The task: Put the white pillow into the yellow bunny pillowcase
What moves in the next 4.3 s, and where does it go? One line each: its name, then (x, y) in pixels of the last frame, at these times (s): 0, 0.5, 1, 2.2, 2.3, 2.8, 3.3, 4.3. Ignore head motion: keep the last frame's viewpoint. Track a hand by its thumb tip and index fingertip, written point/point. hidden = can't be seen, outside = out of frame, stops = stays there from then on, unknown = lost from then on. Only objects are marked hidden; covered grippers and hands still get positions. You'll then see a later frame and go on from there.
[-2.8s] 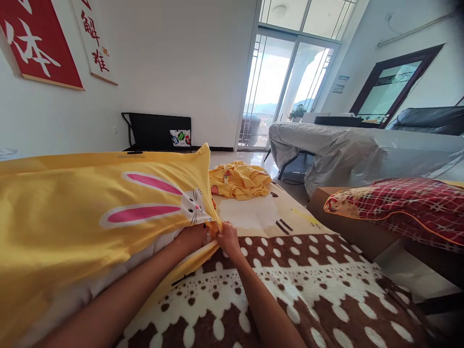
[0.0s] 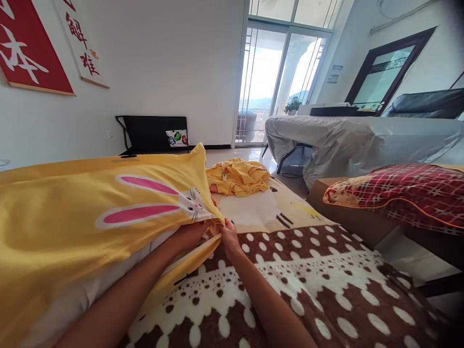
left hand: (206, 236)/(216, 222) (213, 230)/(221, 225) (215, 228)/(221, 221) unknown

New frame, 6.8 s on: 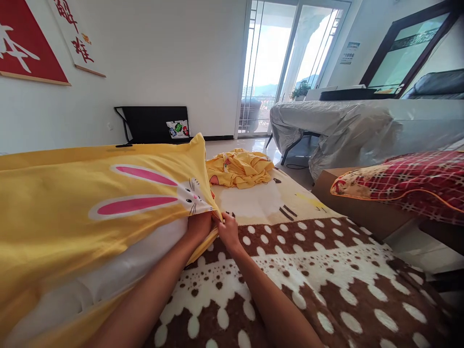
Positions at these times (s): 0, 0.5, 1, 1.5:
yellow bunny pillowcase: (87, 203) (89, 205) (80, 209) (58, 230)
white pillow: (109, 273) (107, 276) (102, 277) (65, 252)
left hand: (214, 213)/(219, 205) (215, 212)/(215, 203) (212, 223)/(219, 216) (200, 213)/(200, 212)

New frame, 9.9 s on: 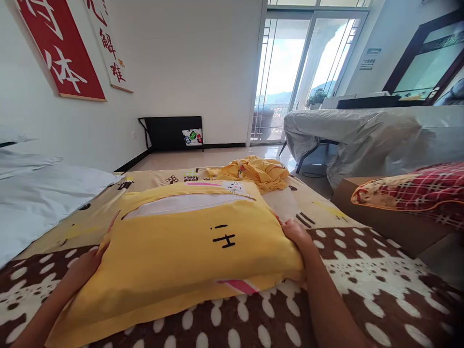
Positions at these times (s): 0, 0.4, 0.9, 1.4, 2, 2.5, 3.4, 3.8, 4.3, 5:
yellow bunny pillowcase: (188, 246) (197, 244) (193, 246) (187, 245) (179, 240) (185, 239) (184, 238) (187, 237) (191, 242) (185, 242)
white pillow: (187, 204) (194, 201) (191, 203) (187, 203) (179, 212) (186, 210) (184, 210) (187, 209) (192, 216) (185, 220)
left hand: (108, 252)/(107, 256) (160, 203)/(161, 189) (142, 213)/(146, 206) (175, 204)/(180, 189) (143, 209)/(148, 204) (123, 220)/(122, 224) (123, 217)/(119, 229) (136, 208)/(140, 203) unknown
right hand: (280, 220)/(284, 228) (241, 215)/(239, 197) (255, 213)/(251, 204) (203, 199)/(196, 191) (217, 199)/(212, 194) (253, 200)/(252, 201) (252, 204)/(253, 209) (248, 195)/(249, 193) (251, 190)/(251, 188) (238, 195)/(243, 201)

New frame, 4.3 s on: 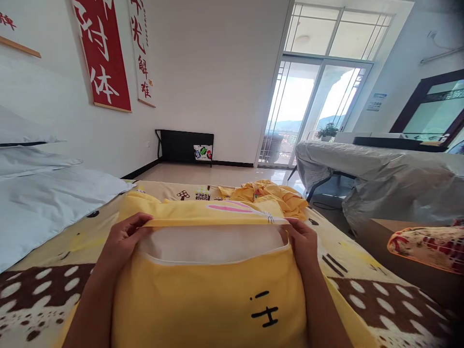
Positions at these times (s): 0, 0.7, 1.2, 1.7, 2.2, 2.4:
white pillow: (212, 245) (209, 252) (208, 249) (195, 248) (216, 247) (216, 248)
right hand: (283, 224)/(281, 221) (268, 228)/(271, 236) (264, 229)/(268, 233) (231, 254)/(218, 247) (147, 242)/(146, 244) (153, 245)/(147, 245)

